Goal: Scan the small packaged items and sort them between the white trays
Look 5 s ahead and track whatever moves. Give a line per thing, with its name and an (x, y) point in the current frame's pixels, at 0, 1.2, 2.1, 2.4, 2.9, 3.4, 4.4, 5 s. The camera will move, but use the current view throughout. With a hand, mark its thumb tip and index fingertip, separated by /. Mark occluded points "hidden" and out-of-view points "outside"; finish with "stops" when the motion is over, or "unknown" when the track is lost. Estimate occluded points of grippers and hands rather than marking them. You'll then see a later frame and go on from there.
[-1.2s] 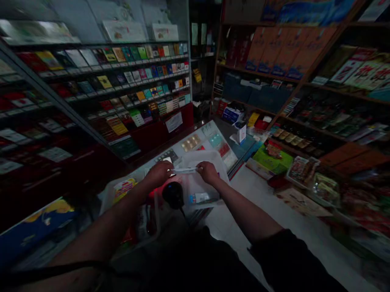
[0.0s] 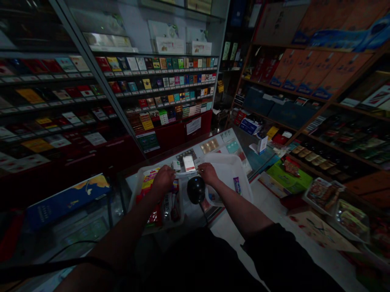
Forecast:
white flat snack packet: (186, 174) (186, 173) (155, 189) (152, 194) (150, 186) stops
long white packet with blue end: (213, 195) (213, 195) (213, 195) (213, 195) (213, 195) (213, 195) (213, 195) (235, 202)
black round barcode scanner: (196, 189) (196, 189) (196, 189) (196, 189) (196, 187) (197, 190) (197, 197) (196, 198)
right hand: (198, 171)/(197, 173) (199, 170)/(198, 171) (167, 190)/(171, 191) (170, 195)/(171, 197) (203, 197)/(205, 181) (201, 198)/(203, 189) (224, 209)/(223, 203) (239, 202)/(236, 201)

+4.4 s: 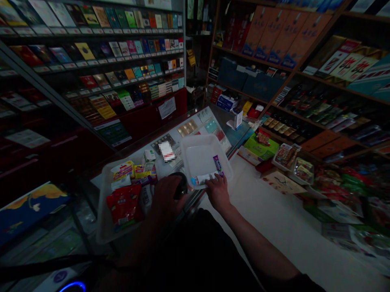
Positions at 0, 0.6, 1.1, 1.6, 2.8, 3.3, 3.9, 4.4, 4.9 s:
long white packet with blue end: (205, 178) (214, 181) (212, 179) (213, 177) (195, 158) (181, 163) (177, 163) (156, 169) (126, 204)
left hand: (184, 194)/(182, 179) (209, 187)/(209, 186) (205, 179)/(206, 180) (204, 177)/(204, 179) (182, 158)/(182, 160) (166, 164)/(167, 165) (163, 165)/(165, 166) (137, 171)/(139, 172) (100, 205)/(105, 206)
right hand: (206, 189)/(204, 184) (219, 179)/(217, 178) (217, 178)/(216, 177) (222, 175)/(218, 173) (208, 156)/(208, 159) (194, 159)/(192, 161) (191, 158)/(190, 161) (173, 166)/(171, 168) (144, 201)/(147, 202)

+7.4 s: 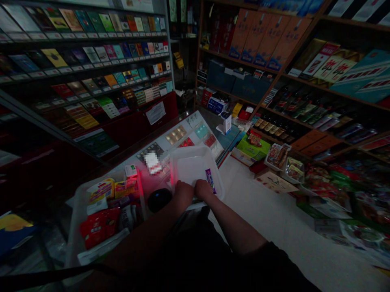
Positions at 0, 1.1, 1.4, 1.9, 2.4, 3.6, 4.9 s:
small red and blue snack stick: hidden (196, 180) (192, 178) (174, 174) (163, 178) (161, 180) (130, 183)
left hand: (192, 193)/(190, 196) (186, 181)/(187, 180) (182, 178)/(184, 178) (162, 176)/(164, 178) (149, 183)/(152, 185) (145, 186)/(148, 186) (116, 191)/(120, 186)
right hand: (197, 188)/(198, 186) (204, 179)/(203, 180) (201, 176)/(199, 176) (185, 173)/(182, 174) (173, 174)/(171, 175) (169, 176)/(168, 176) (146, 188)/(148, 185)

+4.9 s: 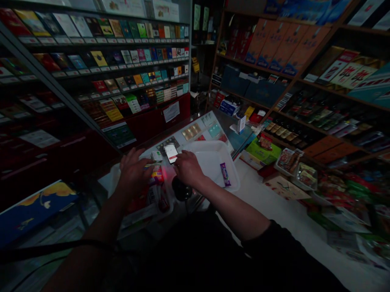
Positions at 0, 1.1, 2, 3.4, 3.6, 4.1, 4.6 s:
small red and blue snack stick: (158, 165) (151, 171) stops
green and white snack pouch: hidden (219, 188) (217, 186) (219, 186) (220, 186) (219, 185) (221, 176)
left hand: (151, 167)/(153, 164) (215, 197)/(213, 191) unknown
right hand: (175, 167)/(175, 166) (224, 186)/(221, 188) (224, 187)/(219, 186) (222, 185)/(218, 188) (221, 184)/(219, 188) (225, 184)/(221, 185) (226, 168)/(223, 167)

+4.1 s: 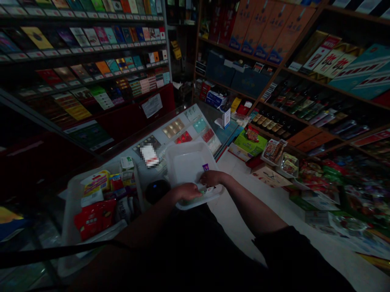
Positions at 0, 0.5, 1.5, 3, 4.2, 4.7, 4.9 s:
green and white snack pouch: (200, 189) (201, 180) (179, 162) (148, 169) (121, 188) (125, 201) (127, 205)
left hand: (201, 197)/(196, 200) (196, 181)/(196, 184) (173, 167)/(175, 168) (125, 172)/(123, 176) (93, 191)/(96, 193) (107, 191)/(112, 184) (105, 200)/(110, 195)
right hand: (206, 187)/(203, 188) (207, 170)/(204, 170) (183, 177)/(185, 181) (162, 167)/(161, 169) (132, 194)/(134, 192) (119, 235)/(126, 225) (127, 236)/(133, 229)

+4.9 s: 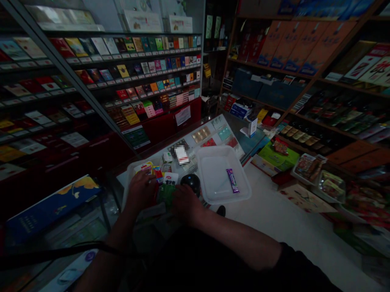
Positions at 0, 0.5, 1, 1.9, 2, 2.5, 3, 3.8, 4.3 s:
purple candy stick pack: (233, 180) (233, 180) (233, 180) (228, 164) (225, 165) (226, 168) (225, 164) (202, 165) (182, 167)
left hand: (155, 181)/(157, 178) (167, 206)/(170, 200) (219, 208)/(222, 207) (221, 184)/(220, 186) (219, 181)/(219, 181) (218, 165)/(218, 167) (216, 161)/(213, 165) (191, 164)/(187, 166) (166, 166)/(166, 168)
right hand: (169, 210)/(173, 207) (193, 207)/(191, 206) (227, 189)/(227, 183) (229, 172)/(227, 170) (228, 172)/(226, 169) (233, 174)/(231, 170) (236, 165)/(234, 165) (216, 163)/(214, 165) (199, 163)/(196, 164)

